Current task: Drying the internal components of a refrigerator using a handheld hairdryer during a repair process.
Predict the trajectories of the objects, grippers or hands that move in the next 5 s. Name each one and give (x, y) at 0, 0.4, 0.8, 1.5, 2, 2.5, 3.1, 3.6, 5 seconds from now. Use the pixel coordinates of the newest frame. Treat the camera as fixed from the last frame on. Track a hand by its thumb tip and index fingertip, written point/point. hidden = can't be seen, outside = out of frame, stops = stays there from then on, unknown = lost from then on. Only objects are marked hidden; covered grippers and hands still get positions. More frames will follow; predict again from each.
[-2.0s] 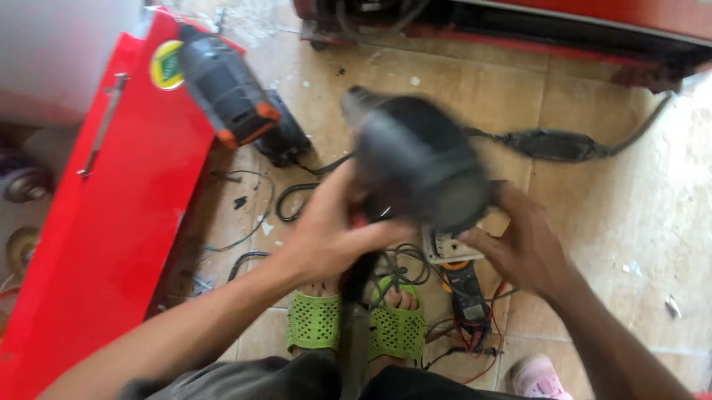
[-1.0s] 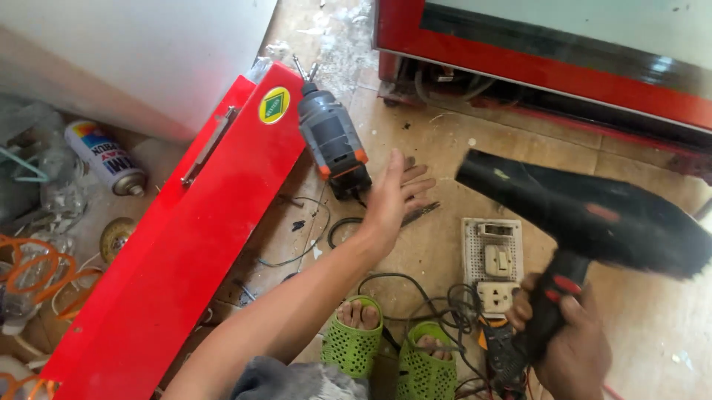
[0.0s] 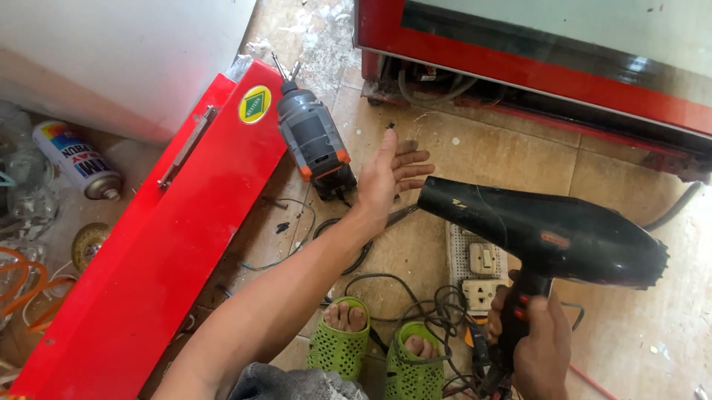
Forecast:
black hairdryer with red switches: (545, 244) (568, 228) (548, 164) (507, 171) (495, 169) (505, 166) (524, 172) (527, 171) (517, 167)
left hand: (387, 134)/(418, 145) (381, 161)/(403, 168) (337, 282)/(334, 293) (360, 360)/(349, 347) (359, 361)/(350, 347) (359, 359)/(347, 350) (359, 359)/(347, 349) (357, 360)/(347, 351) (361, 359)/(352, 346)
right hand: (535, 302)/(516, 275) (524, 273)/(530, 262) (469, 185)/(493, 187) (425, 192)/(449, 186) (418, 197)/(437, 189) (425, 198)/(443, 188) (438, 193)/(459, 188) (438, 193)/(462, 189) (435, 199)/(453, 191)

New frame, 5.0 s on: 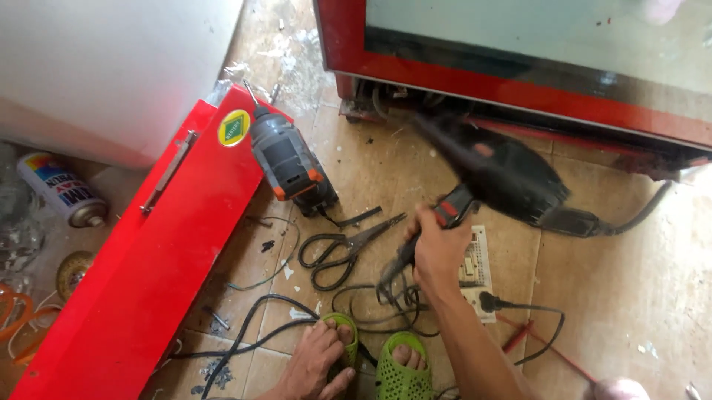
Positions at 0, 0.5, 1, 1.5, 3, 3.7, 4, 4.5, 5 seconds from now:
black hairdryer with red switches: (496, 174) (516, 174) (512, 175) (494, 177) (515, 185) (504, 163) (505, 168) stops
left hand: (355, 370)/(347, 359) (352, 370)/(343, 354) (356, 375)/(347, 358) (354, 372)/(346, 355) (388, 122)/(382, 116) (388, 75)/(389, 77) stops
right hand: (420, 209)/(438, 200) (434, 198)/(438, 201) (428, 198)/(451, 196) (415, 206)/(426, 203) (460, 230)/(466, 222) (451, 205)/(466, 198) (452, 213)/(462, 209) stops

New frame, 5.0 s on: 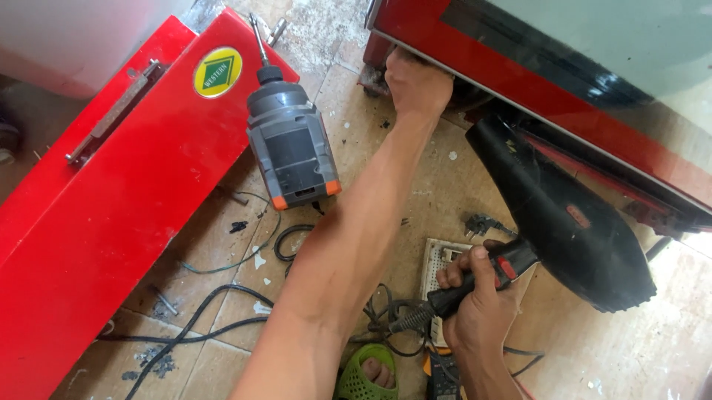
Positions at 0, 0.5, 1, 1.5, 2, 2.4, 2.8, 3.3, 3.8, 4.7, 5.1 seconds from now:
black hairdryer with red switches: (556, 220) (559, 223) (567, 237) (566, 236) (566, 238) (558, 234) (558, 231) (563, 235) (542, 226) (539, 225) (546, 220)
left hand: (435, 50)/(431, 47) (439, 45)/(429, 47) (441, 46)/(425, 47) (447, 49)/(431, 52) (437, 51)/(419, 50) (435, 44)/(417, 42) (443, 43)/(435, 44) (403, 77)/(398, 80) (407, 63)/(403, 65) (401, 63)/(395, 63) (422, 69)/(409, 68)
right hand: (480, 251)/(489, 244) (480, 252)/(489, 246) (486, 269)/(496, 257) (482, 266)/(490, 260) (484, 269)/(495, 257) (482, 267)/(489, 258) (480, 264)/(487, 257) (485, 268)/(492, 260) (441, 257)/(476, 252) (455, 255)/(466, 249) (457, 251)/(474, 243)

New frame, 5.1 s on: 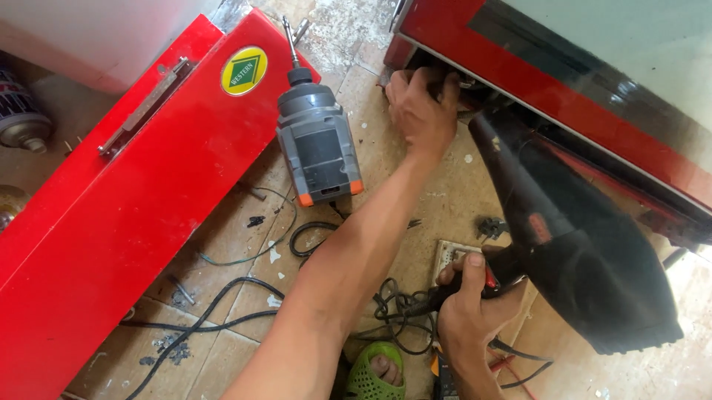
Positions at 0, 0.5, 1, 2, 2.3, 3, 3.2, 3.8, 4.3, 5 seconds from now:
black hairdryer with red switches: (565, 233) (562, 239) (554, 249) (512, 219) (509, 209) (473, 183) (480, 189) (473, 181) (483, 194) (479, 195)
left hand: (447, 78)/(434, 76) (455, 76)/(450, 78) (416, 90)/(437, 103) (266, 385)/(252, 377) (270, 384)/(250, 379) (271, 373)/(248, 376) (270, 373)/(250, 373) (270, 372)/(256, 369) stops
right hand: (474, 259)/(491, 252) (473, 262)/(496, 253) (468, 275)/(482, 270) (436, 238)/(441, 238) (429, 224)/(443, 226) (402, 214)/(428, 203) (405, 212)/(443, 198) (401, 210)/(426, 202) (407, 216)/(441, 205) (401, 221)/(431, 210)

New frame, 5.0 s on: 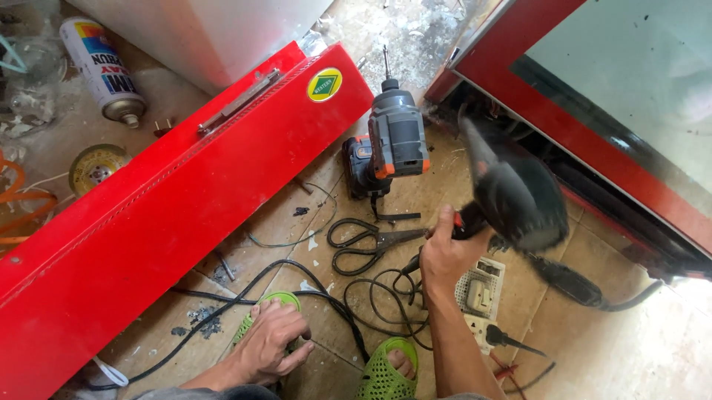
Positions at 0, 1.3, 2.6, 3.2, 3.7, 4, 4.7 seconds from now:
black hairdryer with red switches: (508, 191) (517, 203) (519, 206) (520, 218) (517, 209) (519, 211) (528, 212)
right hand: (447, 209)/(470, 203) (452, 214)/(479, 207) (459, 217)/(480, 210) (457, 227)/(474, 227) (456, 220)/(467, 220) (458, 220)/(474, 218) (463, 221)/(481, 219)

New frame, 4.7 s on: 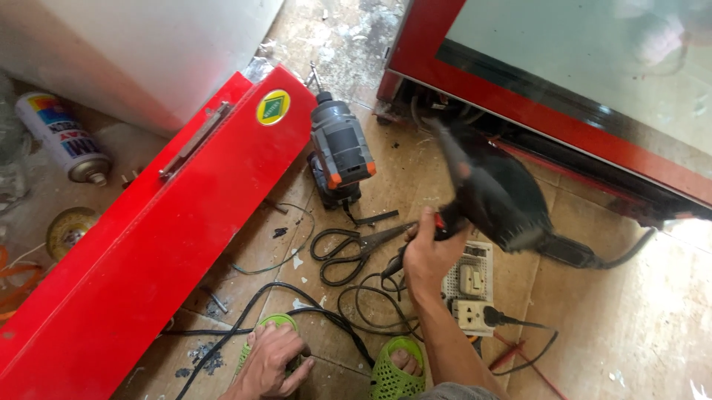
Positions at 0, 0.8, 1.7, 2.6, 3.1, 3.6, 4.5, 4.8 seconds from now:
black hairdryer with red switches: (488, 189) (490, 188) (482, 184) (475, 185) (483, 188) (477, 186) (465, 188) (482, 197)
right hand: (428, 211)/(446, 206) (429, 211)/(446, 207) (418, 207)/(432, 203) (416, 212)/(437, 203) (424, 214)/(435, 213) (422, 215)/(436, 210) (416, 216)/(428, 210) (424, 215)/(438, 211)

